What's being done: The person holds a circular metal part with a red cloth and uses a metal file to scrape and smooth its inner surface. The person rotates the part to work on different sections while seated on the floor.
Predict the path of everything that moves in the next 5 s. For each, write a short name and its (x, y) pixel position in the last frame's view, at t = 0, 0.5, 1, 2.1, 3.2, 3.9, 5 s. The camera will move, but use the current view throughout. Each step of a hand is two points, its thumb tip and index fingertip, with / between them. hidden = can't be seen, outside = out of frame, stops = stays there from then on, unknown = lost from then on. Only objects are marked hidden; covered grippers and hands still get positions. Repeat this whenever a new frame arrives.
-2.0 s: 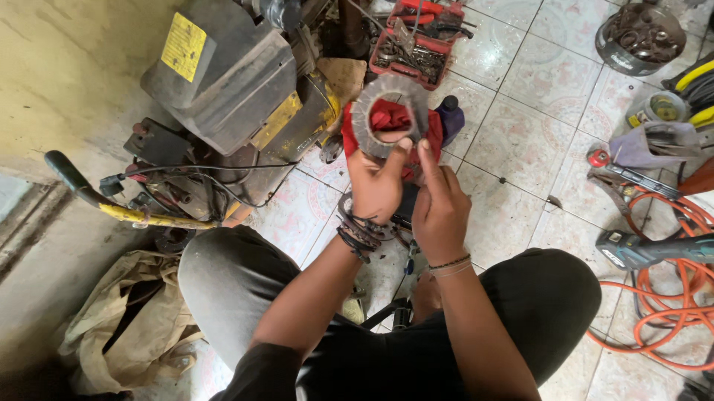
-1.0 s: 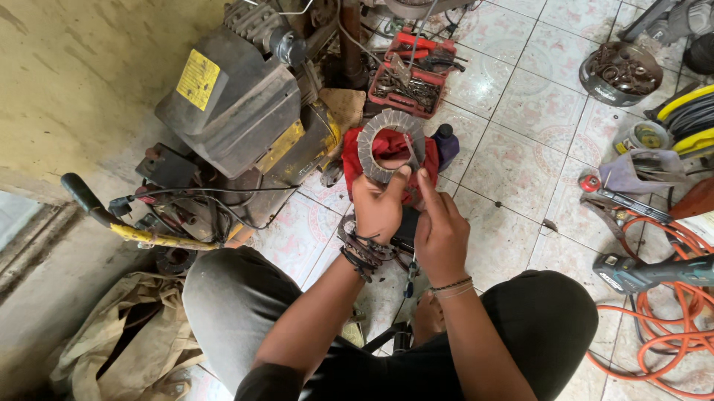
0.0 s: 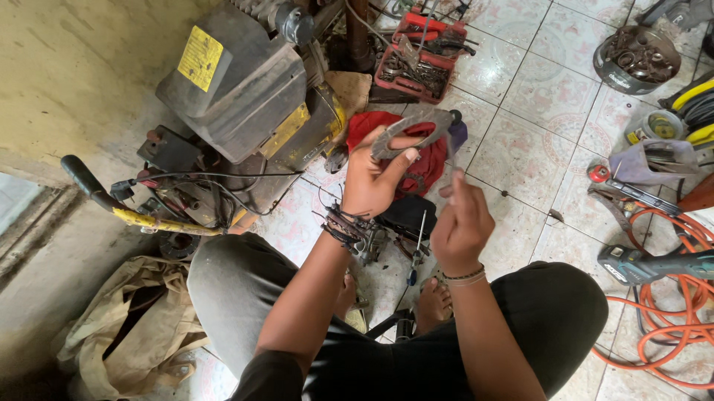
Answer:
grey ring-shaped clutch plate: (412, 134) (385, 116) (382, 116) (398, 131) (393, 130) (369, 118) (368, 126)
thin flat metal file: (452, 154) (424, 144) (416, 146) (422, 141) (418, 141) (406, 149) (403, 152)
left hand: (414, 150)/(419, 139) (401, 140)/(404, 135) (398, 139)/(401, 133) (418, 154)/(420, 149) (411, 151)/(415, 146) (390, 141)/(392, 138) (387, 143)/(389, 142)
right hand: (460, 199)/(460, 172) (444, 194)/(435, 161) (438, 196)/(426, 162) (439, 193)/(428, 158) (438, 194)/(425, 158) (430, 198)/(415, 164) (427, 196)/(411, 165)

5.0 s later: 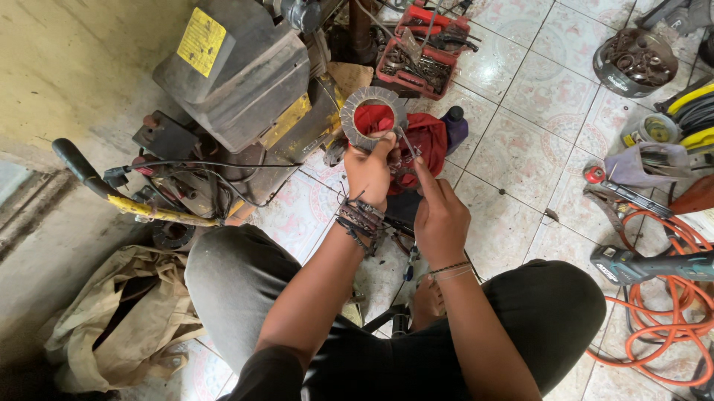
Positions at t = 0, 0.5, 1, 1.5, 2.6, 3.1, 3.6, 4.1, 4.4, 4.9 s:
grey ring-shaped clutch plate: (374, 118) (411, 135) (357, 109) (411, 123) (396, 113) (395, 120) (394, 121) (359, 108) (365, 100) (378, 66)
thin flat metal file: (409, 146) (432, 135) (400, 155) (459, 152) (428, 138) (426, 139) (425, 138) (406, 152) (425, 119) (426, 77)
left hand: (393, 136)/(394, 136) (423, 160)/(426, 159) (377, 130)/(380, 125) (414, 140)/(421, 130) (412, 139)/(414, 132) (411, 144)/(411, 136) (410, 147)/(414, 140) (381, 126)/(382, 122) (384, 122)/(384, 117) (388, 95)/(391, 84)
right hand: (432, 191)/(417, 159) (446, 186)/(437, 148) (430, 198)/(410, 166) (466, 197)/(467, 169) (447, 189)/(437, 155) (446, 189)/(435, 154) (444, 190)/(433, 155) (436, 197)/(416, 164) (451, 175)/(436, 135) (448, 133)/(438, 97)

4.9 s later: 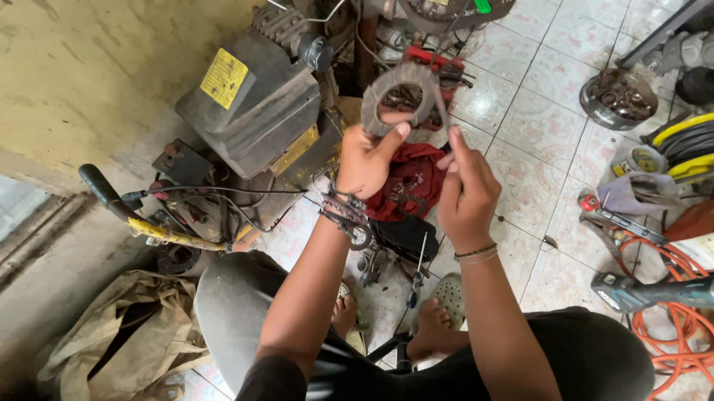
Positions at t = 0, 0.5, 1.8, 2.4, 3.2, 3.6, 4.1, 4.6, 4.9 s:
grey ring-shaped clutch plate: (399, 100) (403, 108) (385, 102) (382, 107) (327, 91) (383, 96) (369, 98) stops
thin flat metal file: (444, 111) (434, 114) (417, 118) (411, 117) (391, 130) (430, 126) (409, 118) (403, 120) (401, 121)
left hand: (407, 126)/(410, 116) (410, 133)/(416, 127) (405, 126)/(409, 121) (403, 130)/(408, 126) (354, 109)/(358, 106) (397, 121)/(399, 112) (389, 122)/(390, 115) stops
right hand: (462, 163)/(455, 130) (455, 162)/(442, 130) (442, 170)/(427, 132) (437, 170)/(420, 131) (428, 175)/(402, 142) (449, 170)/(441, 146) (437, 169)/(420, 135) (431, 172)/(415, 136) (430, 172)/(412, 136)

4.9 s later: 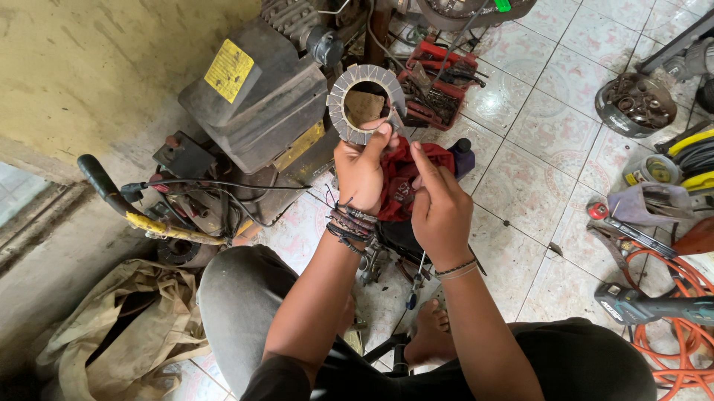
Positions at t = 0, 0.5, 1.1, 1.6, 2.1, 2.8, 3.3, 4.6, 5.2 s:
grey ring-shaped clutch plate: (366, 104) (372, 112) (389, 118) (343, 100) (354, 98) (382, 117) (373, 115) (370, 106) (374, 113)
left hand: (388, 126)/(389, 121) (391, 134)/(393, 129) (405, 147)/(409, 145) (364, 121)/(367, 117) (374, 122)/(375, 117) (401, 139)/(403, 134) (390, 137)/(394, 133) (389, 129)/(391, 123) (393, 134)/(397, 129)

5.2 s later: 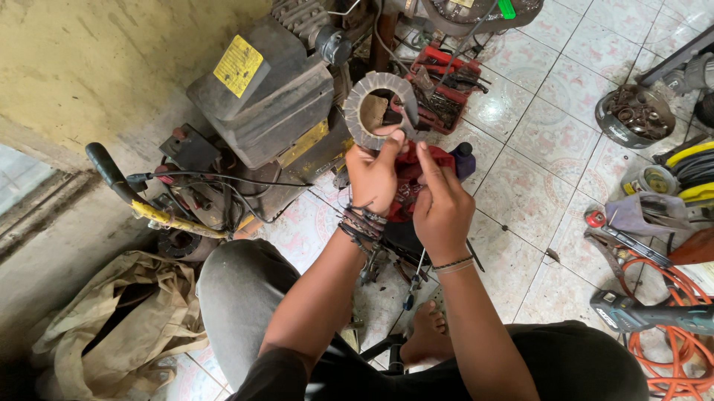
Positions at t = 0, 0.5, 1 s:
grey ring-shaped clutch plate: (380, 111) (391, 119) (355, 98)
left hand: (398, 133)/(402, 128) (407, 146)/(410, 141) (375, 120)/(377, 116)

